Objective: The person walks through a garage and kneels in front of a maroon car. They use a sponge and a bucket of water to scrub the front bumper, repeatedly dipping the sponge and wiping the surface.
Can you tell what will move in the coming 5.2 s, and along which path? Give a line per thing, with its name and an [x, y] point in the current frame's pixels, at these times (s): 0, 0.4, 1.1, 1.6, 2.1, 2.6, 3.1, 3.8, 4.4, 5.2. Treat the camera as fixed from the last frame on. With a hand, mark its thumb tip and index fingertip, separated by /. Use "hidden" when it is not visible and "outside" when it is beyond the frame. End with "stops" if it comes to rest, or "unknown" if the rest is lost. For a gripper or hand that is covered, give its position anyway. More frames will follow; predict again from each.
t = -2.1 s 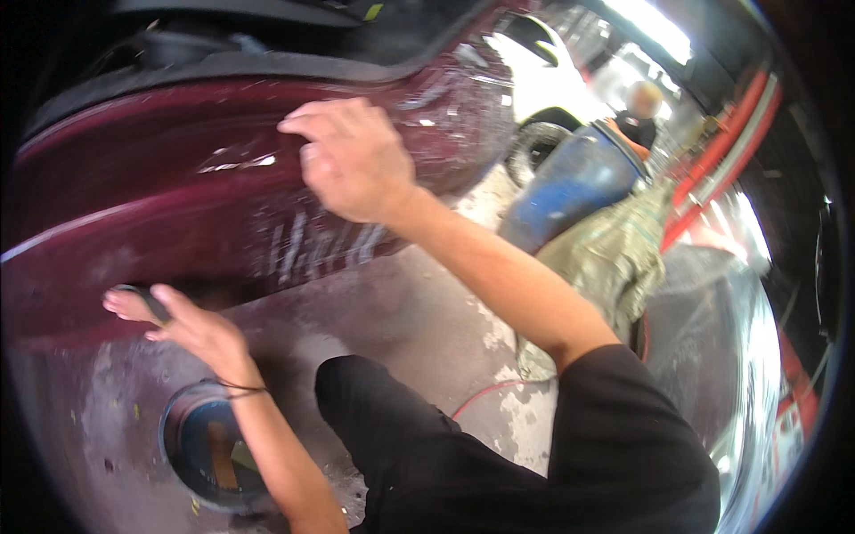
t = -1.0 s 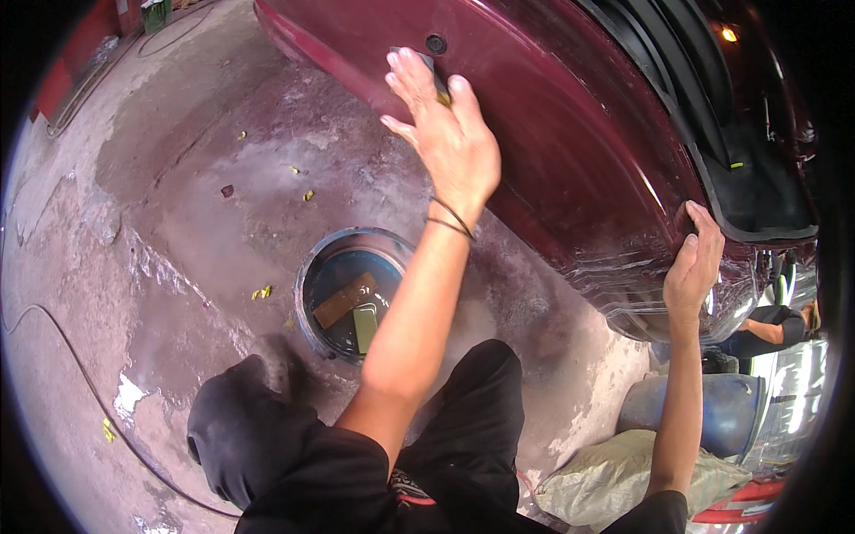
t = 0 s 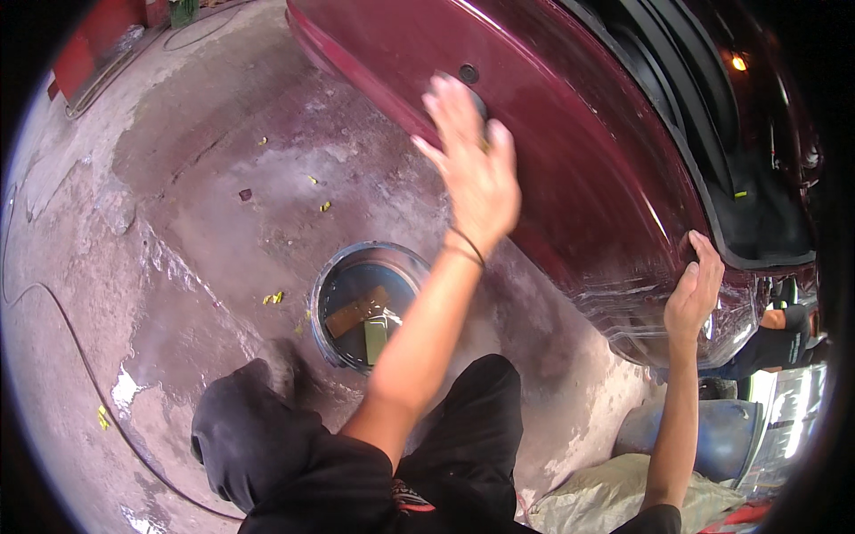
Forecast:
grey and yellow sanding sponge: [476, 107] [439, 69] outside outside [511, 229] hidden hidden [519, 88] [482, 28] outside
left hand: [502, 132]/[456, 87] [459, 105]/[436, 56] [401, 18]/outside [462, 17]/outside [465, 198]/[475, 187] [340, 171]/[336, 176] outside outside outside outside

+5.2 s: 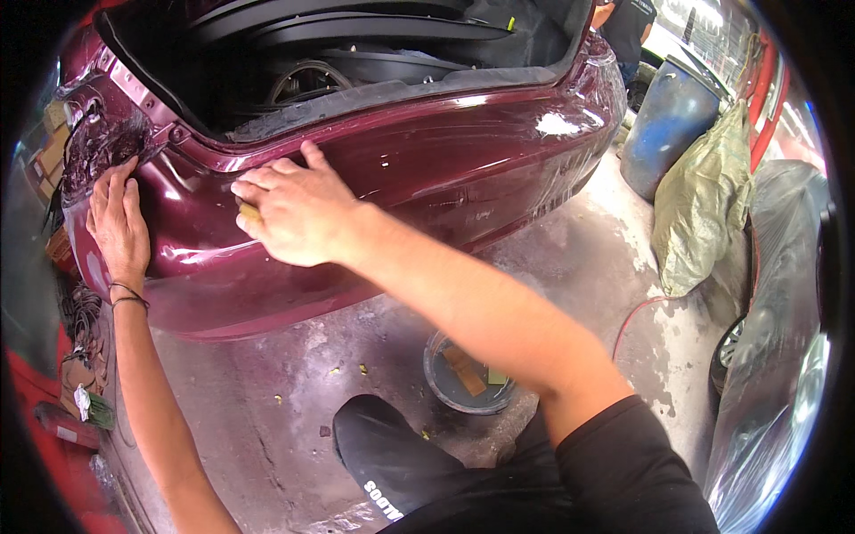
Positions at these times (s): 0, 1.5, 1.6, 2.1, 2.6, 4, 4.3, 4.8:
grey and yellow sanding sponge: [248, 211] hidden hidden [582, 112] [412, 154] [217, 185] [203, 192] [200, 193]
left hand: [129, 183]/[131, 160] [125, 186]/[121, 167] [133, 179]/[126, 161] [134, 185]/[128, 166] [126, 189]/[123, 169] [147, 175]/[144, 154] [130, 180]/[134, 160] [102, 195]/[107, 178]
right hand: [250, 221]/[248, 188] [542, 119]/[541, 105] [584, 114]/[582, 106] [572, 110]/[568, 103] [401, 167]/[385, 142] [202, 217]/[214, 186] [183, 212]/[207, 172] [186, 218]/[196, 170]

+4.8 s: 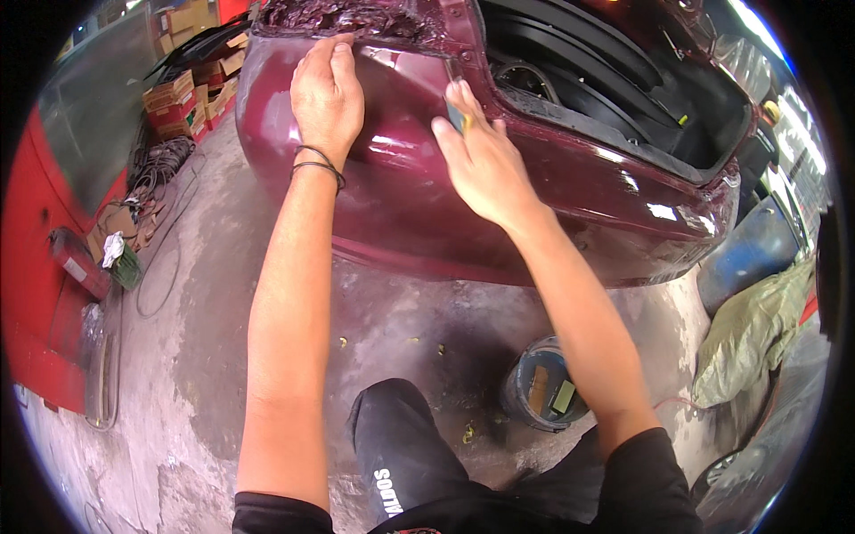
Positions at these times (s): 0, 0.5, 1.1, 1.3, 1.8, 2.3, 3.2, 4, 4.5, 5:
grey and yellow sanding sponge: [460, 117] [427, 111] [564, 207] [598, 212] [661, 225] [658, 240] [661, 280] hidden hidden hidden
left hand: [341, 46]/[347, 37] [309, 63]/[299, 51] [307, 59]/[300, 48] [375, 56]/[370, 37] [557, 143]/[547, 105] [551, 145]/[543, 104] [536, 134]/[529, 94] [536, 133]/[531, 92] stops
right hand: [441, 128]/[454, 95] [431, 153]/[421, 104] [561, 232]/[568, 189] [646, 231]/[657, 209] [645, 232]/[668, 216] [652, 232]/[671, 228] [672, 252]/[665, 258] [682, 274]/[682, 275] [672, 254]/[671, 256] [675, 254]/[673, 257]

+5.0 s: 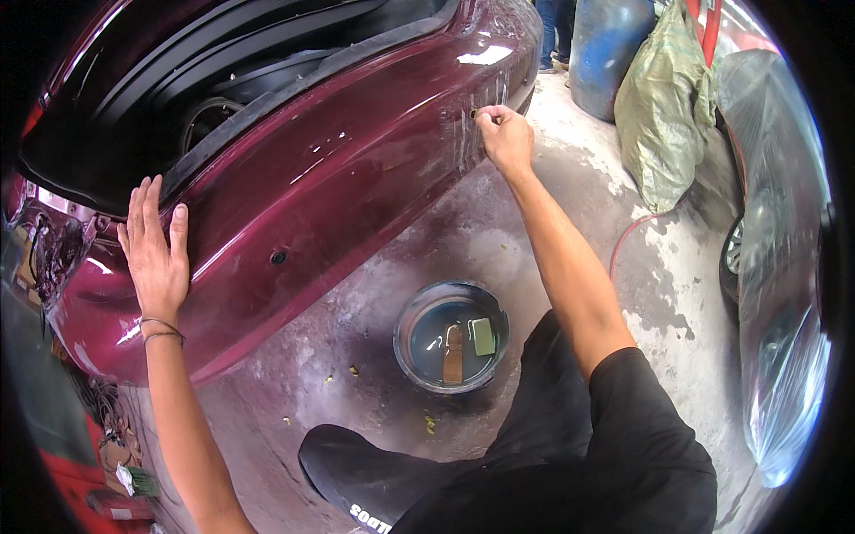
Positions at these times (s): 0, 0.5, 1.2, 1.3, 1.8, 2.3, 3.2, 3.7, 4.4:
grey and yellow sanding sponge: hidden hidden hidden hidden hidden hidden [481, 146] [474, 148] [473, 207]
right hand: [476, 114]/[481, 117] [477, 114]/[481, 118] [474, 127]/[479, 125] [476, 130]/[481, 129] [521, 171]/[526, 169] [470, 153]/[465, 121] [460, 129]/[465, 126] [456, 130]/[463, 128] [485, 159]/[480, 163]

